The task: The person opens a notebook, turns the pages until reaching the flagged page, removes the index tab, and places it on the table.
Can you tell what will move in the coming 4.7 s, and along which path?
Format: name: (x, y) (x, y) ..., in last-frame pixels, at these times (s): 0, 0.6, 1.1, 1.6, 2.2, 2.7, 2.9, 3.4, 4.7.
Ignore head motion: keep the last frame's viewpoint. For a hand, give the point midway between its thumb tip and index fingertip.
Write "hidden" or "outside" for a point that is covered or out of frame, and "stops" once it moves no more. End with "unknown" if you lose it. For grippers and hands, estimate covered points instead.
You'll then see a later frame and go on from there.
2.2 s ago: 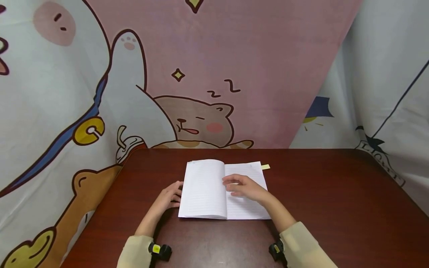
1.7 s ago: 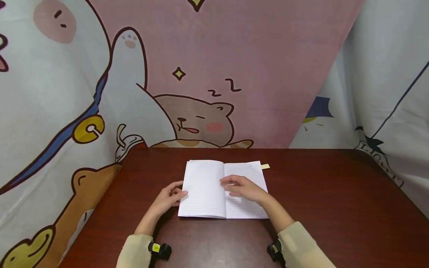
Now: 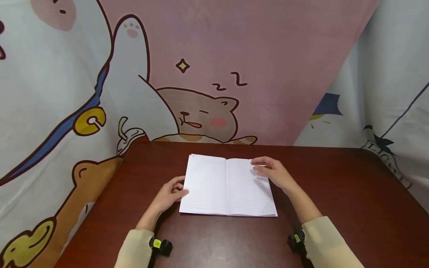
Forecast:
right hand: (258, 165) (274, 162) (272, 169) (270, 171) (270, 170) (270, 173) (270, 175) (269, 172) (267, 166)

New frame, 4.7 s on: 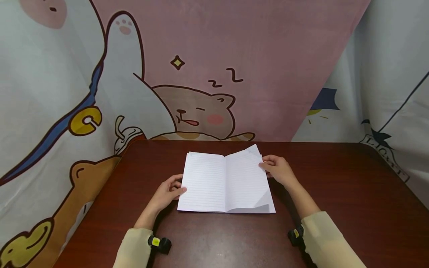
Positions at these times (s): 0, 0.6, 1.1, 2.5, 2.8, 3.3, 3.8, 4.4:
right hand: (265, 163) (263, 157) (259, 156) (250, 153) (247, 156) (243, 160) (239, 163) (234, 167)

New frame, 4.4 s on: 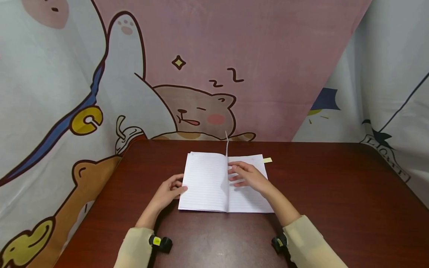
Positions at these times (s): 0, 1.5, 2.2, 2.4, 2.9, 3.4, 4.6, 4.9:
right hand: (234, 167) (226, 180) (238, 168) (243, 165) (258, 161) (265, 162) stops

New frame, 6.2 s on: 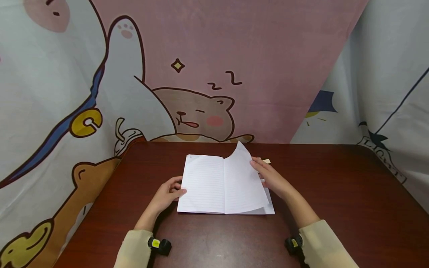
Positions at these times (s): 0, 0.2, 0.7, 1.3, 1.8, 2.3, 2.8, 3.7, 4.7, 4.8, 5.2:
right hand: (255, 160) (252, 160) (243, 164) (235, 171) (230, 175) (227, 180) (227, 181) (227, 184) (267, 166) (268, 167) (268, 171)

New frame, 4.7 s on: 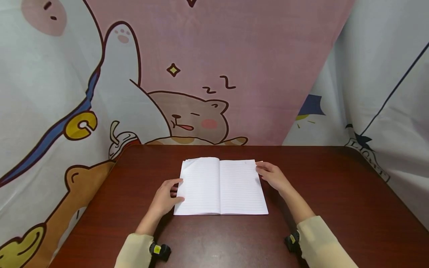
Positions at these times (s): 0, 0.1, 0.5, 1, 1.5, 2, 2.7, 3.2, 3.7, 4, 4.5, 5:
right hand: (261, 167) (262, 168) (262, 172) (261, 171) (257, 173) (252, 176) (245, 173) (241, 166) (240, 160) (239, 160) (222, 170) (218, 182)

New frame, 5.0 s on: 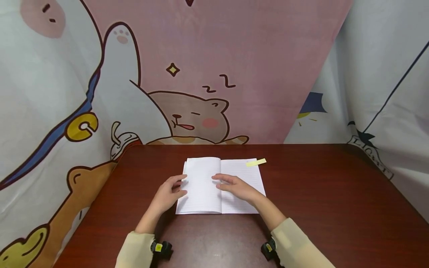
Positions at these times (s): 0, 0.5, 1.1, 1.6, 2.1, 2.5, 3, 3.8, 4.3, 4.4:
left hand: (191, 185) (220, 190) (226, 192) stops
right hand: (219, 182) (222, 182) (245, 164) (260, 156) (263, 157) (263, 160) (262, 163) (259, 161) stops

